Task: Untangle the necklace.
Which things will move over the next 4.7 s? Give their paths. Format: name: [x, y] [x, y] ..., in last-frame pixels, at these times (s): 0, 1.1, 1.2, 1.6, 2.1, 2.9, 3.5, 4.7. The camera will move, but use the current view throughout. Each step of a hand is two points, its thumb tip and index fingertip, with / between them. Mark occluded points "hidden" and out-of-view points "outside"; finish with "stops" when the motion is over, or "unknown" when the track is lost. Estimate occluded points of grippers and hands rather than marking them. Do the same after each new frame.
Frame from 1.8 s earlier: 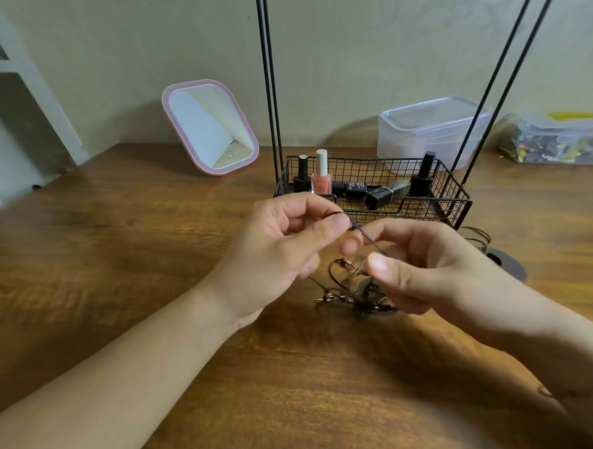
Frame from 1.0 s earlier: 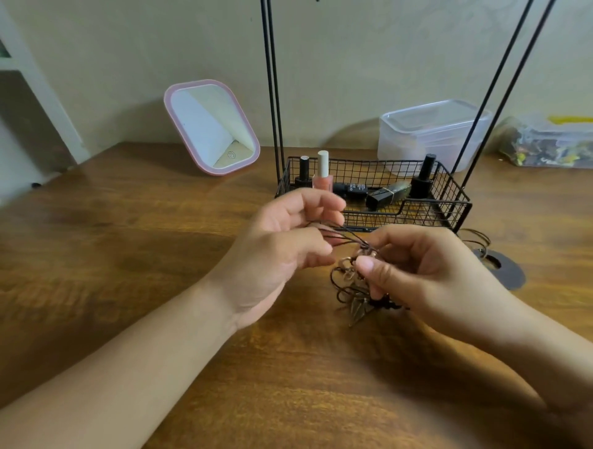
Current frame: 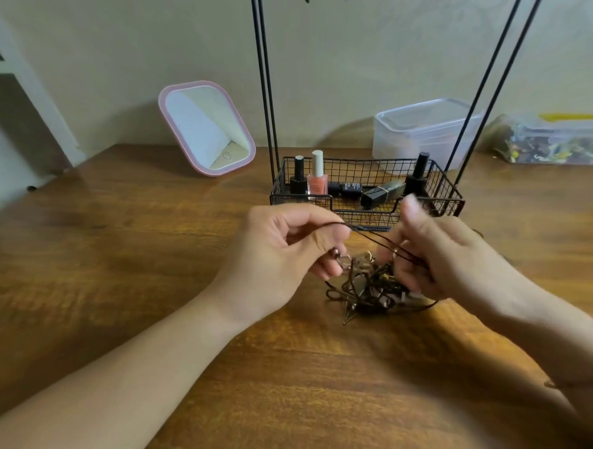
tangled bunch of cord necklaces: [371, 285] [388, 282] [389, 283] [383, 288] [374, 300] [363, 291] [359, 278] [374, 289]
left hand: [342, 234]/[350, 235] [194, 164]/[182, 144] [208, 181]/[210, 166] [260, 251]/[293, 245] [353, 255]/[358, 267] [336, 240]/[333, 262] [334, 250]/[324, 264] [349, 271]/[351, 272]
right hand: [410, 197]/[386, 269] [397, 253]/[395, 273] [385, 266]/[384, 279] [383, 251]/[361, 265] [367, 253]/[360, 252] [366, 272]/[363, 272] [359, 272]/[359, 262] [389, 274]/[385, 257]

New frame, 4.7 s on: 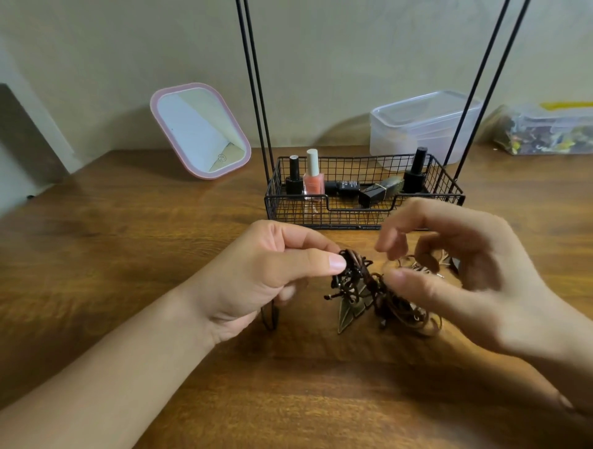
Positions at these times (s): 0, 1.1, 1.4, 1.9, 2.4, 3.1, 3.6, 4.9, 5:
left hand: [344, 274]/[346, 274] [354, 266]/[344, 247] [352, 280]/[347, 264] [339, 249]/[351, 253] [338, 235]/[340, 246] [332, 242]/[348, 247] [326, 247]/[331, 259] [347, 251]/[348, 249] [351, 266]/[350, 262]
right hand: [385, 276]/[381, 258] [368, 255]/[363, 282] [368, 254]/[362, 273] [377, 250]/[369, 266] [365, 240]/[367, 244] [391, 249]/[393, 240] [372, 247]/[382, 240] [371, 237]/[370, 243] [371, 246]/[367, 252]

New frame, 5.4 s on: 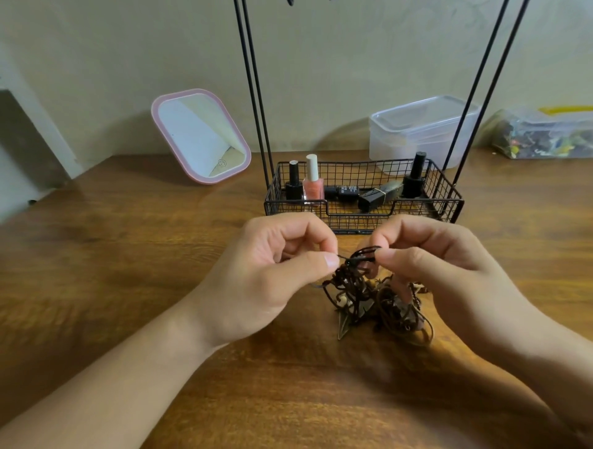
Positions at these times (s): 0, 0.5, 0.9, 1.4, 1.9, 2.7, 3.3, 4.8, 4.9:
tangled bunch of cord necklaces: [372, 298] [365, 297] [363, 299] [364, 308] [385, 291] [388, 289] [383, 299] [377, 300] [372, 304]
left hand: [339, 261]/[335, 273] [336, 255]/[336, 263] [337, 262]/[340, 268] [360, 283]/[357, 254] [353, 289]/[361, 273] [395, 303]/[380, 247] [372, 257]/[382, 259] [361, 253]/[357, 247] [365, 257]/[358, 247]
right hand: [387, 255]/[374, 269] [360, 268]/[358, 258] [350, 273]/[345, 232] [354, 271]/[344, 265] [401, 223]/[396, 225] [400, 229]/[398, 226] [395, 236]/[395, 227] [383, 244]/[383, 242] [368, 262]/[371, 264]

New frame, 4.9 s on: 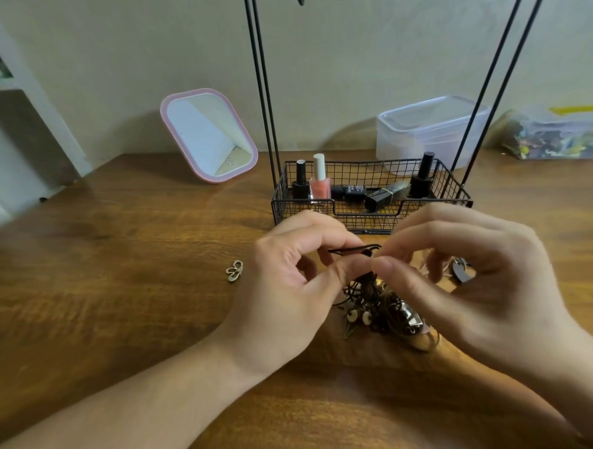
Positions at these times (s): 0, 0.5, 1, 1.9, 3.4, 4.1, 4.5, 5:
tangled bunch of cord necklaces: [380, 304] [374, 307] [377, 307] [387, 304] [374, 308] [372, 303] [368, 303] [361, 302]
left hand: [373, 257]/[367, 246] [364, 265]/[355, 252] [354, 252]/[351, 248] [374, 261]/[369, 271] [370, 283]/[369, 285] [328, 225]/[322, 242] [272, 192]/[281, 205] [313, 200]/[309, 203]
right hand: [377, 261]/[379, 264] [376, 267]/[365, 270] [371, 257]/[367, 264] [387, 239]/[383, 259] [359, 278]/[348, 262] [366, 302]/[386, 292] [372, 298]/[383, 295] [383, 253]/[369, 251]

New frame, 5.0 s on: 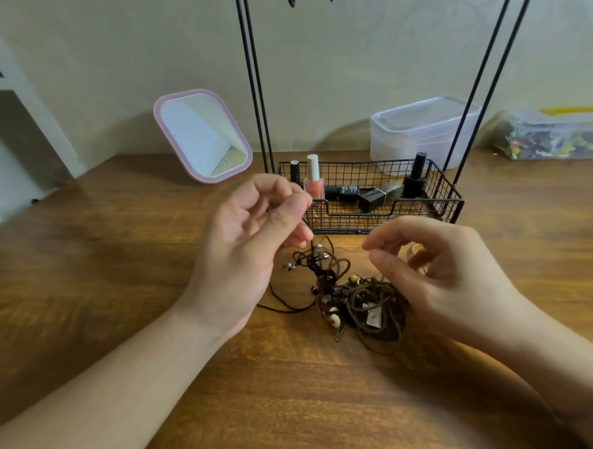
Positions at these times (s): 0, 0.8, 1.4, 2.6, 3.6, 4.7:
tangled bunch of cord necklaces: [352, 301] [349, 324] [353, 328] [343, 329] [371, 328] [353, 320]
left hand: [305, 201]/[300, 203] [277, 184]/[281, 197] [311, 268]/[346, 174] [290, 262]/[310, 262] [323, 287]/[319, 286] [319, 254]/[323, 252]
right hand: [375, 253]/[361, 250] [349, 280]/[362, 294] [383, 224]/[369, 215] [345, 286]/[344, 288] [397, 313]/[399, 317] [335, 285]/[350, 288]

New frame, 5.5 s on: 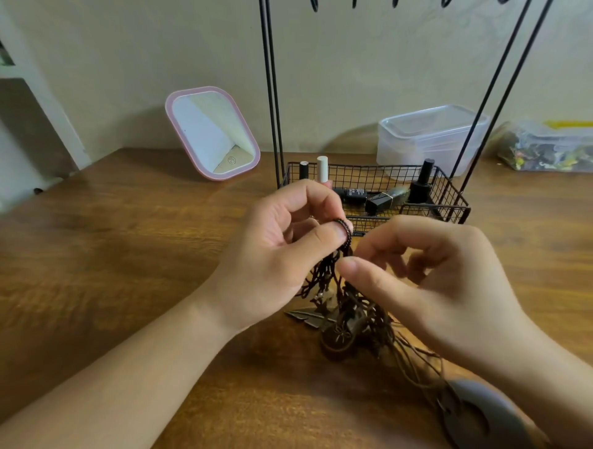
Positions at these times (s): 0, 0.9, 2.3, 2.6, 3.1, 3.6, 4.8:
tangled bunch of cord necklaces: [357, 319] [346, 302] [377, 291] [390, 301] [380, 297] [350, 281] [314, 279]
left hand: [349, 231]/[349, 228] [309, 196]/[317, 188] [262, 211]/[272, 195] [390, 259]/[364, 266] [376, 271]/[391, 267] [351, 265]/[369, 227] [303, 214]/[313, 240]
right hand: [336, 269]/[354, 271] [524, 166]/[502, 193] [488, 157]/[459, 198] [492, 163]/[456, 182] [419, 205]/[407, 208] [382, 235]/[389, 278] [471, 195]/[447, 225]

